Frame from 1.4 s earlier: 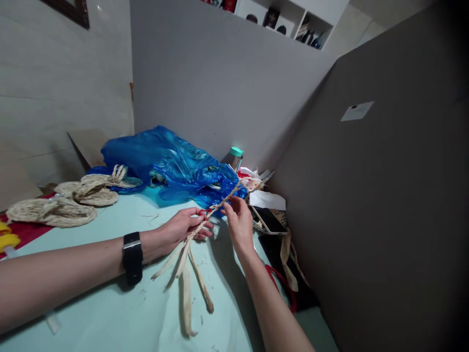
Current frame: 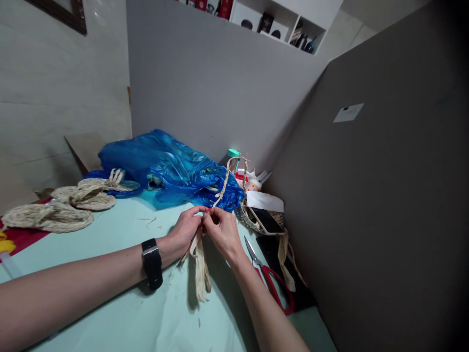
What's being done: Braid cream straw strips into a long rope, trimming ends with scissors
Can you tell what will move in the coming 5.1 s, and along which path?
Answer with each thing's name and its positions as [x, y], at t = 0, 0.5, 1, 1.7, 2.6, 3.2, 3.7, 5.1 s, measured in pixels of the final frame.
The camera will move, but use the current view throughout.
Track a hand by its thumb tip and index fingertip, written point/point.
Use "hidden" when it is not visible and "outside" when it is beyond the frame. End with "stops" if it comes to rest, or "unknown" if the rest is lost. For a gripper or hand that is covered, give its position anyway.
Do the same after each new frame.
braided cream straw rope: [215, 205] [219, 205] [209, 211] [211, 211] [211, 214] [208, 214] [206, 194] [201, 205]
red string tie: [198, 203] [191, 197] [196, 205] [195, 205] [209, 211] [213, 223] [195, 207] [205, 217]
left hand: [209, 222]/[212, 213] [209, 222]/[206, 226] [208, 217]/[206, 219] unknown
right hand: [206, 215]/[204, 223] [203, 207]/[198, 208] [212, 214]/[211, 220] [206, 220]/[209, 213] [216, 229]/[214, 233] [218, 222]/[220, 227] [193, 210]/[186, 207] [209, 217]/[202, 220]

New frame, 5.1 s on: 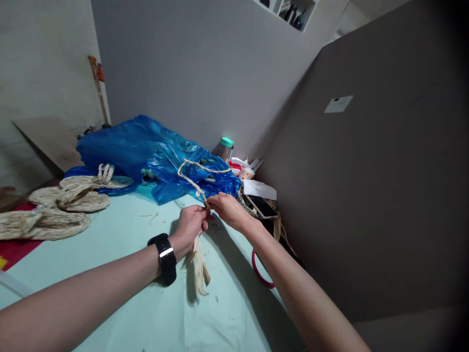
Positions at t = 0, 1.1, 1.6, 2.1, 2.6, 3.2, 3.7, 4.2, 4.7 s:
braided cream straw rope: [203, 197] [217, 204] [216, 204] [212, 202] [215, 202] [213, 207] stops
red string tie: [207, 208] [213, 207] [213, 210] [213, 210] [214, 207] [212, 212] [202, 216] [205, 216] [211, 214]
left hand: [211, 211]/[211, 215] [214, 215]/[215, 219] [215, 212]/[215, 214] [214, 216]/[215, 213] [219, 214]/[218, 212] [213, 219]/[209, 222] [196, 212]/[200, 212] [212, 208]/[209, 209] [210, 228]/[208, 227]
right hand: [211, 207]/[205, 211] [217, 221]/[214, 229] [214, 221]/[213, 231] [220, 216]/[218, 217] [210, 220]/[210, 230] [211, 225]/[216, 234] [210, 222]/[213, 233] [210, 224]/[211, 231] [208, 226]/[209, 233]

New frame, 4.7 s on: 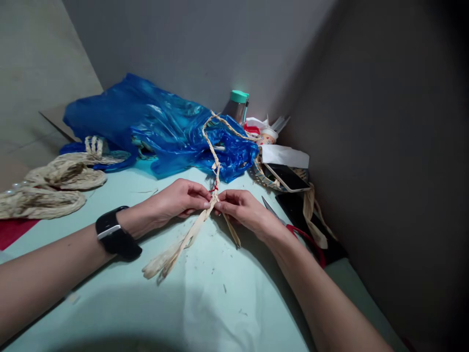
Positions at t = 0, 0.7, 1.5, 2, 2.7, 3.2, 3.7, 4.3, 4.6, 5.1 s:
left hand: [214, 205]/[214, 204] [218, 200]/[214, 203] [217, 201]/[215, 205] [218, 201]/[214, 205] [218, 200]/[213, 206] [220, 202]/[215, 207] [211, 200]/[208, 210] [216, 217]/[214, 227] [215, 197]/[211, 202] [213, 199]/[210, 205]
right hand: [212, 204]/[214, 211] [205, 209]/[215, 209] [217, 201]/[224, 213] [215, 201]/[222, 206] [214, 200]/[217, 214] [213, 202]/[217, 206] [216, 201]/[217, 212] [211, 203]/[216, 215] [211, 199]/[205, 213] [215, 205]/[208, 216]

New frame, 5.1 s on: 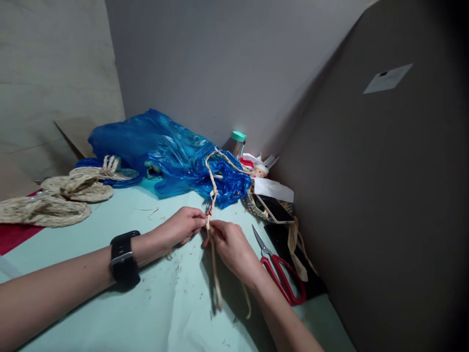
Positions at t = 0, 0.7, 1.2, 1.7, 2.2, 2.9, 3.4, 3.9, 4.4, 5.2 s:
wide cream straw strip: [293, 248] [293, 248] [293, 248] [293, 248] [293, 248] [293, 248] [293, 248] [291, 249] [307, 221] [227, 249]
left hand: [209, 223]/[206, 228] [208, 225]/[205, 230] [208, 229]/[211, 232] [205, 232]/[206, 244] [211, 235]/[203, 247] [211, 224]/[205, 233] [213, 226]/[213, 231] [214, 227]/[214, 230] [213, 226]/[213, 231] [214, 227]/[218, 229]
right hand: [211, 229]/[202, 239] [203, 239]/[201, 239] [205, 223]/[205, 236] [208, 227]/[207, 241] [206, 225]/[203, 229] [218, 233]/[213, 238] [221, 230]/[218, 235] [292, 227]/[291, 221] [308, 220]/[308, 217] [219, 228]/[215, 223]

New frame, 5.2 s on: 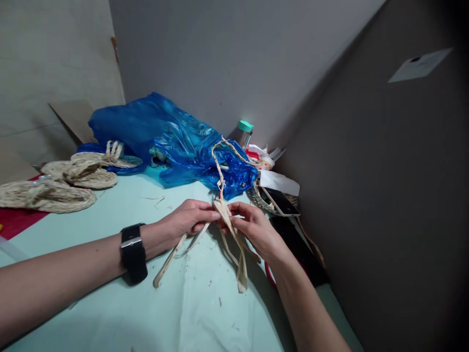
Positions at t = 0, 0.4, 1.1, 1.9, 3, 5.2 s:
wide cream straw strip: [236, 240] [255, 234] [297, 233] stops
right hand: [227, 219]/[223, 214] [239, 199]/[239, 208] [230, 236]/[211, 233] [227, 219]/[229, 237] [213, 218]/[213, 218] [214, 218]/[210, 219]

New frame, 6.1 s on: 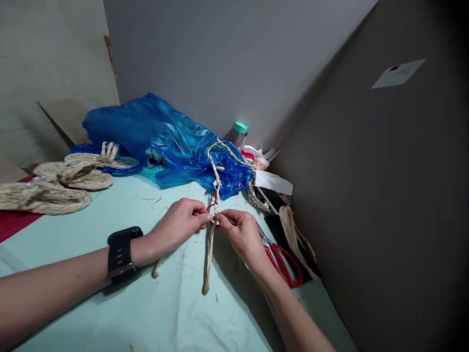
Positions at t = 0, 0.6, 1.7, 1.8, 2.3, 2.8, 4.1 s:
red string tie: [215, 203] [208, 208] [209, 206] [209, 207] [211, 203] [229, 206] [225, 209]
left hand: [213, 217]/[208, 226] [205, 247]/[213, 245] [211, 221]/[208, 229] [211, 219]/[208, 226] [217, 217]/[214, 223] [218, 222]/[216, 223] [212, 225]/[210, 220]
right hand: [217, 215]/[212, 224] [212, 219]/[208, 229] [211, 238]/[204, 233] [209, 240]/[202, 232] [220, 223]/[219, 218] [244, 209]/[241, 210] [214, 222]/[217, 234]

